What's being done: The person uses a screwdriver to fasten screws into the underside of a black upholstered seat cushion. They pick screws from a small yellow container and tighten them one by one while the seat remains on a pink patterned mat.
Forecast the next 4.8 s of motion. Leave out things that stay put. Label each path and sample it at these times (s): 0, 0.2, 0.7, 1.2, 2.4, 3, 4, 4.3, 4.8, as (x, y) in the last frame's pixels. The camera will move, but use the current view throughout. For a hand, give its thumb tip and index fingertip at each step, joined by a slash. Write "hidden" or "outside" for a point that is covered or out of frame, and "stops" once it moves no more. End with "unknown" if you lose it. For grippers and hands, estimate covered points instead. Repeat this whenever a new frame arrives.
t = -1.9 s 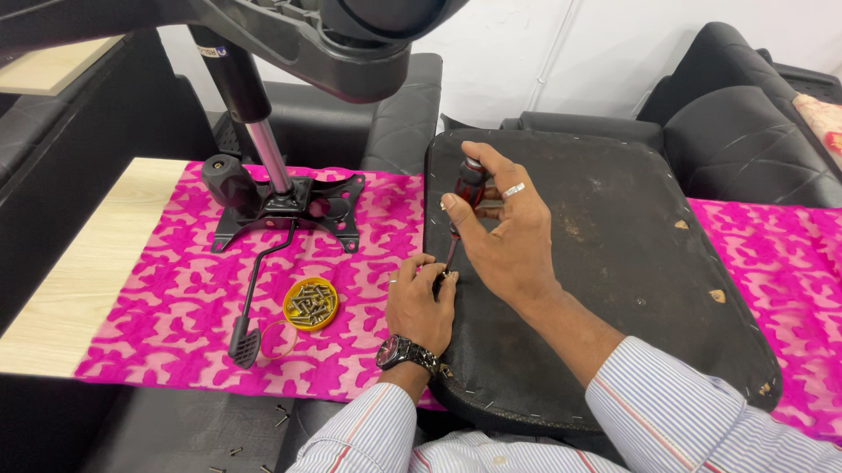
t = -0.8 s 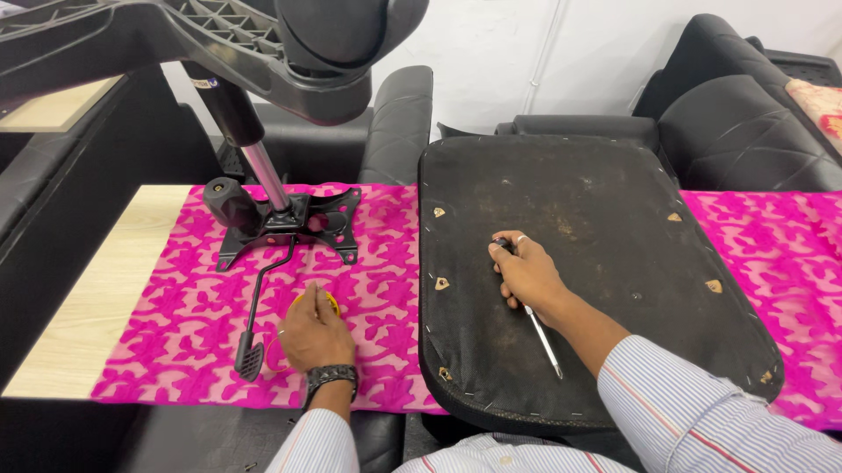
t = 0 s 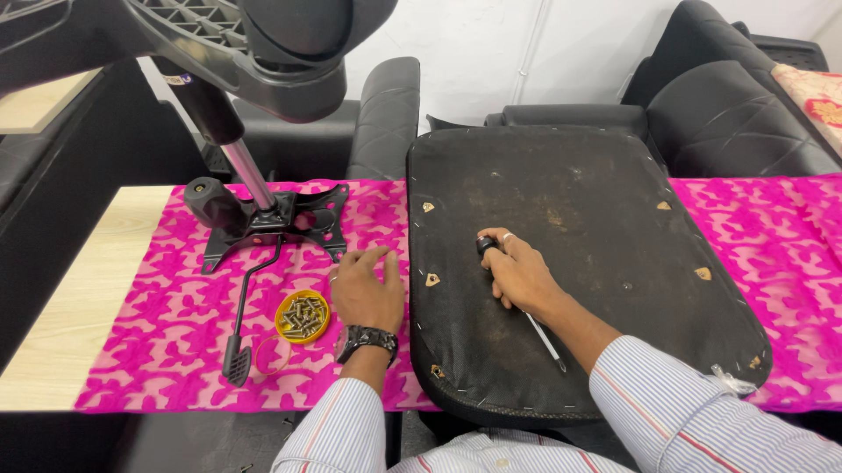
red and black screwdriver: (524, 306) (523, 305) (524, 296) (604, 310) (554, 286) (530, 226) (442, 189) (444, 187) (435, 189)
left hand: (392, 255)/(382, 248) (435, 255)/(407, 235) (443, 244)/(400, 247) (449, 237)/(406, 248) (454, 251)/(414, 279) (441, 253)/(418, 237) (444, 243)/(427, 235) stops
right hand: (489, 258)/(483, 240) (484, 261)/(486, 239) (480, 256)/(486, 234) (555, 258)/(560, 246) (520, 244)/(530, 223) (539, 177)/(570, 158) (428, 171)/(447, 131) (425, 164)/(447, 129) (421, 168)/(435, 135)

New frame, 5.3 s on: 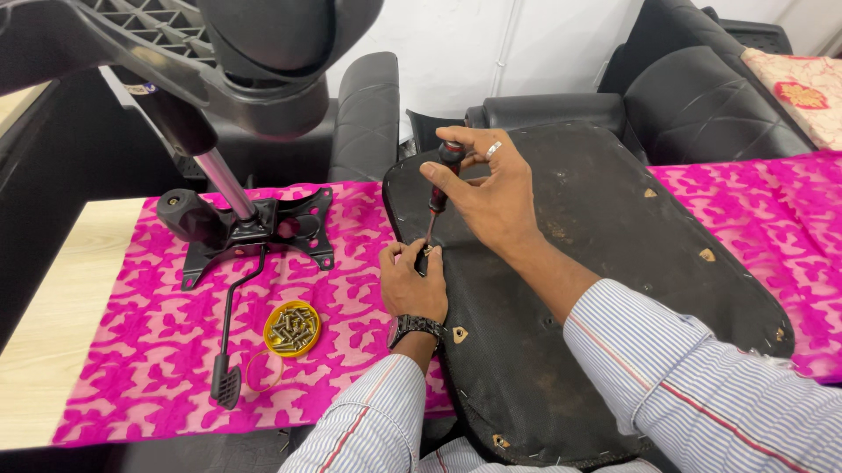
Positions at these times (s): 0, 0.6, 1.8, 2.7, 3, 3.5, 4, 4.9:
red and black screwdriver: (441, 191) (436, 196) (431, 201) (434, 198) (431, 202) (428, 201) (428, 203) (416, 203)
right hand: (430, 168)/(441, 133) (423, 174)/(429, 135) (421, 184)/(418, 135) (431, 179)/(427, 136) (424, 181)/(421, 140) (419, 183)/(416, 137) (412, 184)/(419, 140) (407, 186)/(400, 144)

